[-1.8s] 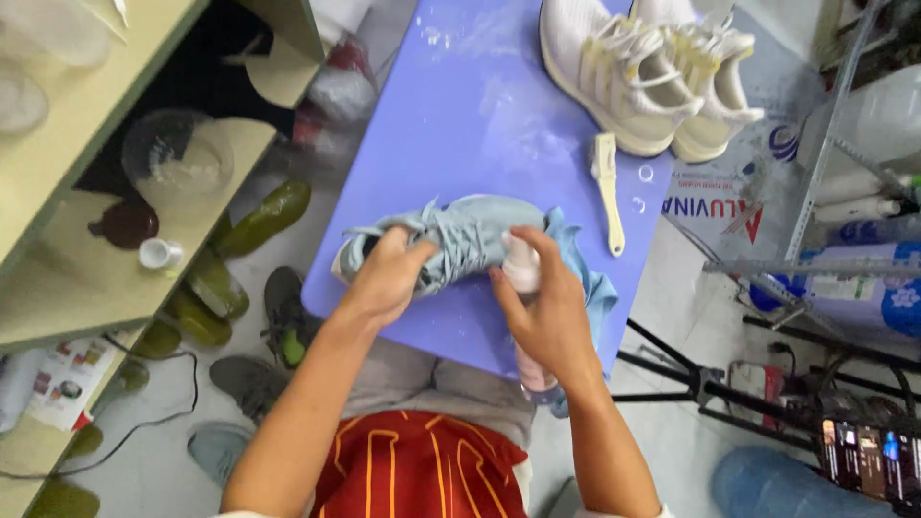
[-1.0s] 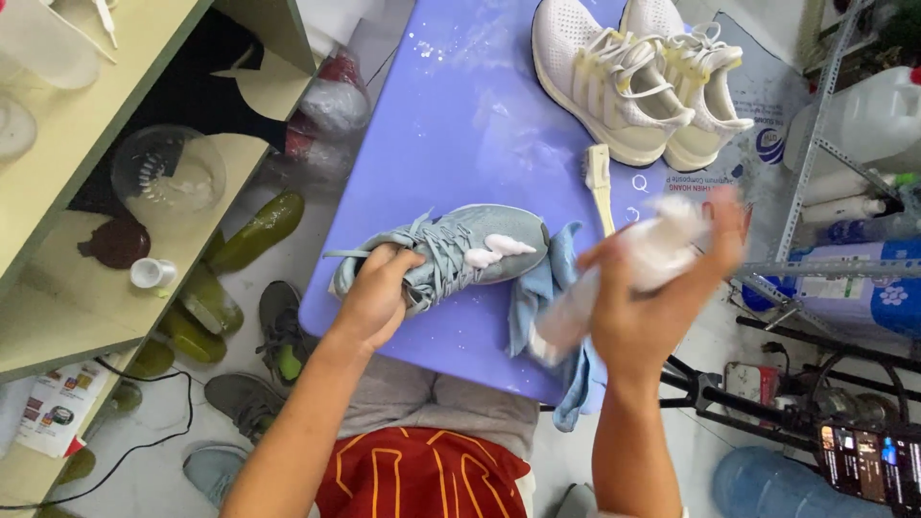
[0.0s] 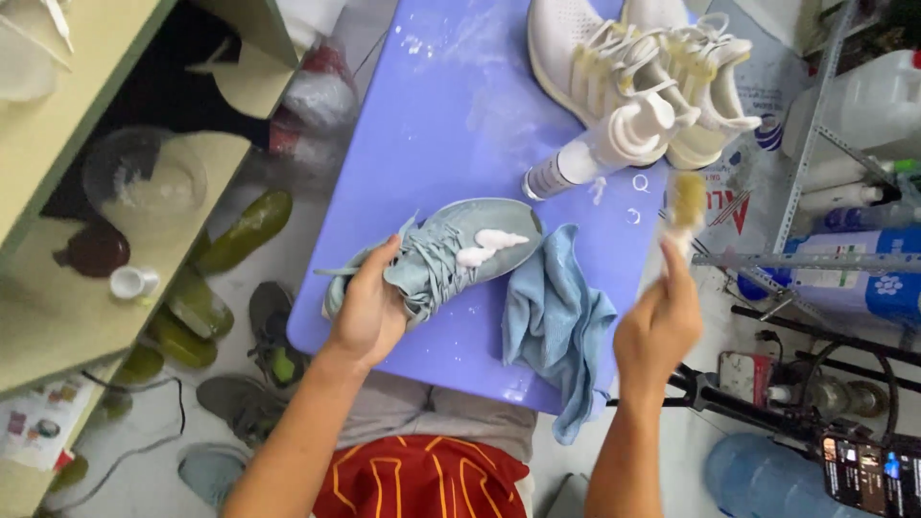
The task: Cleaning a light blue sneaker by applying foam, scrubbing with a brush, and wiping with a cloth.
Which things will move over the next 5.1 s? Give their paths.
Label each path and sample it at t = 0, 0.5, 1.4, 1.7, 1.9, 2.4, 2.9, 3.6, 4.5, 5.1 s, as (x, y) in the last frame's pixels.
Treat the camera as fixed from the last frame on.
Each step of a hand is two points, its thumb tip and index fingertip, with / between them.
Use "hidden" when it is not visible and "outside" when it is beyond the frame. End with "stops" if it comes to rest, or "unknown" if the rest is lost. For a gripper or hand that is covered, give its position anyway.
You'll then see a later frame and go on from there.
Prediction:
light blue sneaker: (436, 262) (434, 276) (437, 255) (440, 259) (436, 270) (443, 265) (418, 250) (417, 283) (423, 284) (416, 304)
cream shoe brush: (681, 223) (533, 264) (452, 301) (443, 315) (506, 260) (443, 301) (607, 213) (611, 226) stops
blue cloth: (555, 324) (555, 324) (555, 324) (555, 324) (555, 324) (555, 324) (555, 324) (495, 261) (461, 289) (484, 293)
left hand: (401, 230)/(437, 226) (390, 254)/(435, 235) (305, 281)/(417, 240) (325, 317)/(421, 258) (319, 325)/(416, 259) (309, 336)/(405, 266) (280, 272)/(384, 220) (318, 264)/(427, 232) (344, 274)/(429, 257) (349, 294)/(438, 264)
right hand: (657, 279)/(670, 247) (531, 305)/(527, 276) (485, 331)/(475, 302) (474, 342)/(469, 314) (510, 307)/(501, 281) (472, 330)/(460, 303) (613, 248)/(613, 225) (477, 254)/(455, 236) (399, 319)/(400, 269) (465, 271)/(469, 241)

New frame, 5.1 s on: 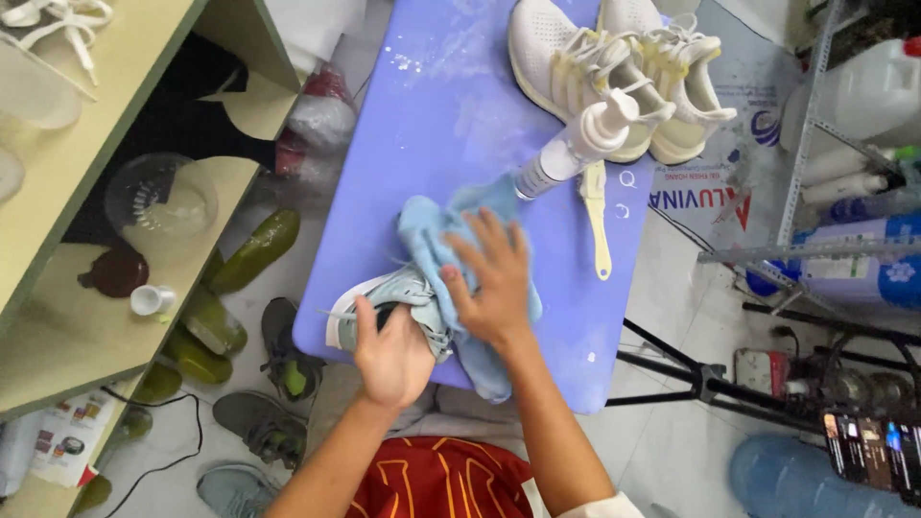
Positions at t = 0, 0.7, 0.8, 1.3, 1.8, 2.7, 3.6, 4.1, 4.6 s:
light blue sneaker: (410, 295) (394, 277) (397, 283) (393, 302) (404, 264) (417, 263) (418, 265) (415, 267) (410, 271)
foam cleaner pump bottle: (574, 150) (574, 150) (574, 150) (574, 150) (574, 150) (480, 315) (537, 280) (565, 132) (572, 139)
cream shoe brush: (596, 214) (596, 214) (596, 214) (596, 214) (596, 214) (596, 214) (596, 214) (590, 203) (585, 195)
blue cloth: (468, 273) (532, 305) (540, 300) (529, 318) stops
left hand: (346, 287)/(430, 257) (404, 314)/(408, 296) (405, 309)/(409, 308) (343, 351)/(278, 252) (399, 319)/(314, 283) (404, 312)/(345, 283) (405, 313)/(337, 278) (401, 322)/(331, 278) (396, 328)/(330, 283)
right hand: (454, 261)/(457, 233) (534, 314)/(554, 277) (489, 321)/(515, 268) (502, 324)/(493, 279) (548, 163)/(681, 125) (435, 295)/(438, 241) (501, 249)/(550, 191) (542, 106)/(640, 42) (591, 232)/(599, 210)

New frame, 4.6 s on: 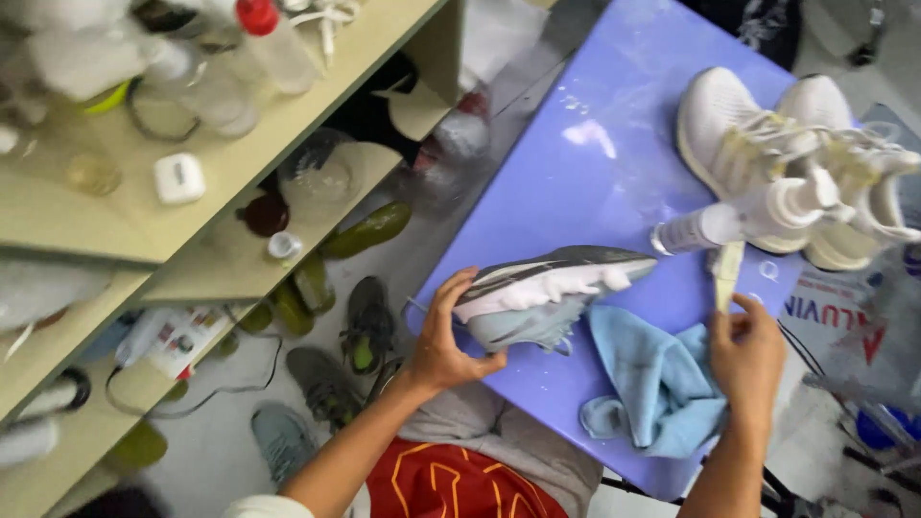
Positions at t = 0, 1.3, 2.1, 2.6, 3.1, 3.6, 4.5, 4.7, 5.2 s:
light blue sneaker: (540, 295) (547, 296) (535, 279) (544, 303) (561, 311) (548, 302) (515, 270) (519, 271) (535, 284)
cream shoe brush: (725, 276) (618, 301) (626, 265) (599, 300) (632, 303) (556, 340) (591, 283) (648, 263) (745, 297)
left hand: (506, 343)/(467, 283) (526, 341)/(487, 286) (504, 332)/(465, 274) (516, 349)/(484, 289) (534, 367)/(512, 305) (509, 365)/(489, 311) (491, 338)/(443, 280) (488, 340)/(442, 283) (502, 330)/(463, 268)
right hand: (715, 314)/(730, 296) (619, 330)/(616, 337) (614, 310)/(616, 297) (606, 330)/(612, 323) (618, 344)/(617, 333) (592, 357)/(584, 349) (592, 309)/(596, 283) (635, 300)/(644, 275) (748, 313)/(760, 308)

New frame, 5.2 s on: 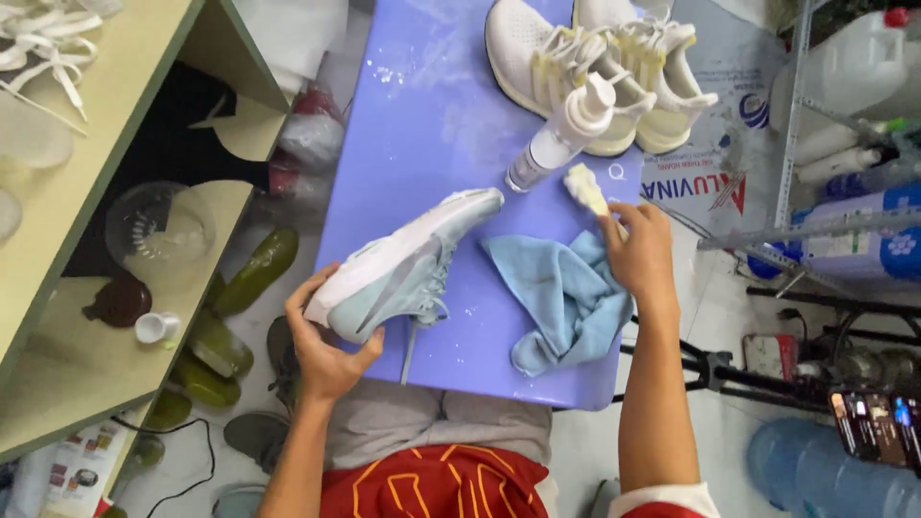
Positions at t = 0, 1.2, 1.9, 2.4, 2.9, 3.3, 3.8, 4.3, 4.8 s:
light blue sneaker: (400, 266) (395, 353) (406, 354) (411, 369) (484, 302) (429, 307) (464, 293) (456, 272) (453, 266)
cream shoe brush: (596, 203) (593, 226) stops
blue cloth: (561, 299) (478, 266) (483, 281) (501, 294) (416, 364) (486, 366) (422, 389) (490, 367) (490, 367)
left hand: (385, 323)/(319, 280) (408, 383)/(333, 346) (391, 405)/(333, 341) (413, 408)/(362, 360) (451, 389)/(400, 353) (417, 349)/(361, 312) (447, 350)/(406, 326) (431, 332)/(379, 281) (435, 335)/(407, 258)
right hand: (606, 215)/(614, 207) (497, 300)/(481, 282) (527, 321)/(521, 282) (493, 351)/(468, 313) (405, 496)/(372, 455) (530, 325)/(555, 282) (420, 402)/(413, 390) (598, 236)/(615, 210) (549, 137)/(645, 96)

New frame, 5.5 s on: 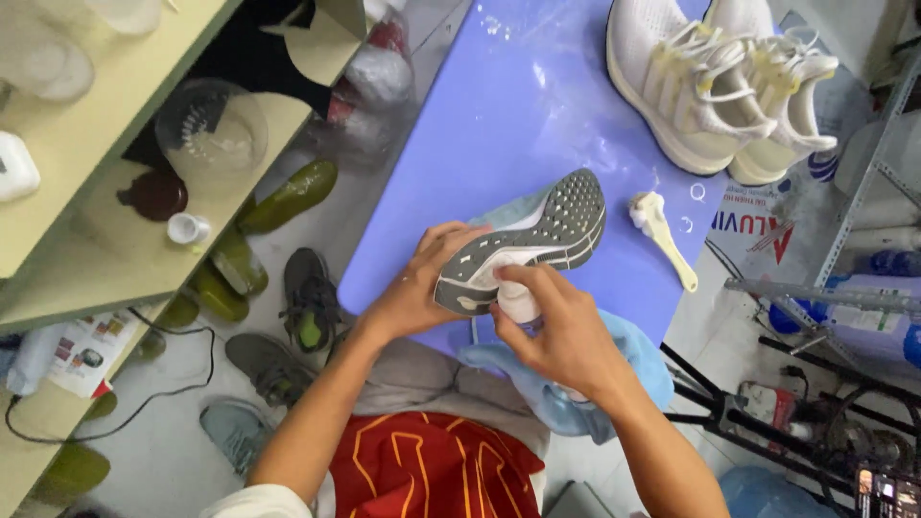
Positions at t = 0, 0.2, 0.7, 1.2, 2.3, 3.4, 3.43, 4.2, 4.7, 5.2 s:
light blue sneaker: (521, 243) (523, 241) (502, 227) (499, 226) (495, 218) (511, 251) (511, 252) (509, 264) (514, 262) (525, 267)
foam cleaner pump bottle: (535, 324) (551, 315) (584, 280) (570, 275) (621, 267) (702, 113) stops
cream shoe brush: (662, 237) (662, 237) (662, 237) (662, 237) (662, 237) (662, 237) (662, 237) (575, 273) (570, 273) (628, 238)
left hand: (489, 314)/(489, 235) (489, 314)/(487, 233) (472, 299)/(458, 220) (467, 296)/(452, 218) (472, 291)/(449, 218) (468, 312)/(466, 234) (468, 315)/(466, 238) (468, 322)/(467, 248) (466, 321)/(467, 248) (475, 329)/(485, 252)
right hand: (493, 314)/(493, 272) (506, 300)/(512, 258) (547, 272)/(551, 226) (524, 257)/(528, 213) (581, 214)/(599, 179) (720, 140)/(848, 86) (727, 150)/(815, 110) (570, 306)/(573, 305) (568, 300)/(563, 280) (603, 263)/(604, 246)

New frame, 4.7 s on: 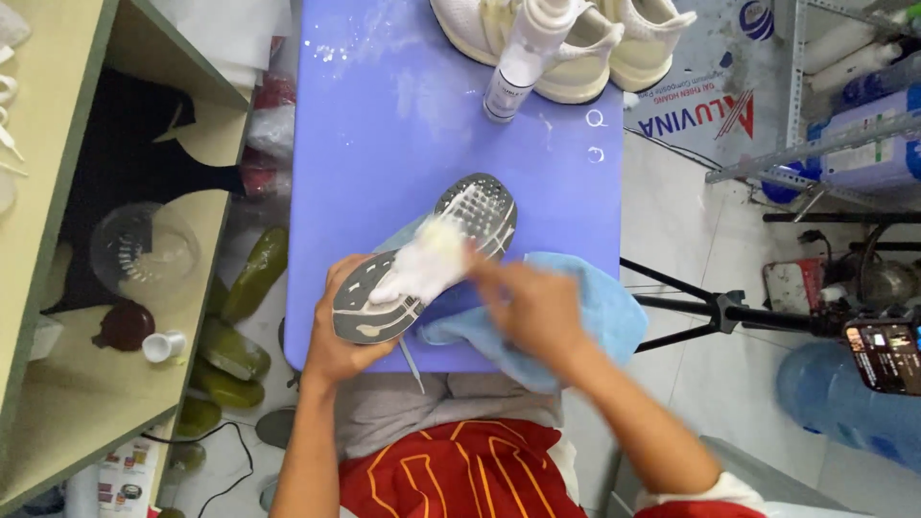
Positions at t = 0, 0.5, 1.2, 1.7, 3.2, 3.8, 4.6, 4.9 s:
cream shoe brush: (460, 255) (510, 196) (440, 279) (481, 236) (519, 198) (494, 221) (485, 224) (465, 252)
left hand: (401, 333)/(372, 266) (411, 337)/(386, 264) (418, 325)/(382, 259) (432, 324)/(387, 256) (409, 325)/(373, 260) stops
right hand: (486, 276)/(473, 260) (510, 226)/(508, 209) (476, 302)/(460, 281) (500, 281)/(473, 256) (519, 240)/(512, 225) (496, 260)/(485, 243) (506, 244)/(486, 227) (485, 275)/(470, 252)

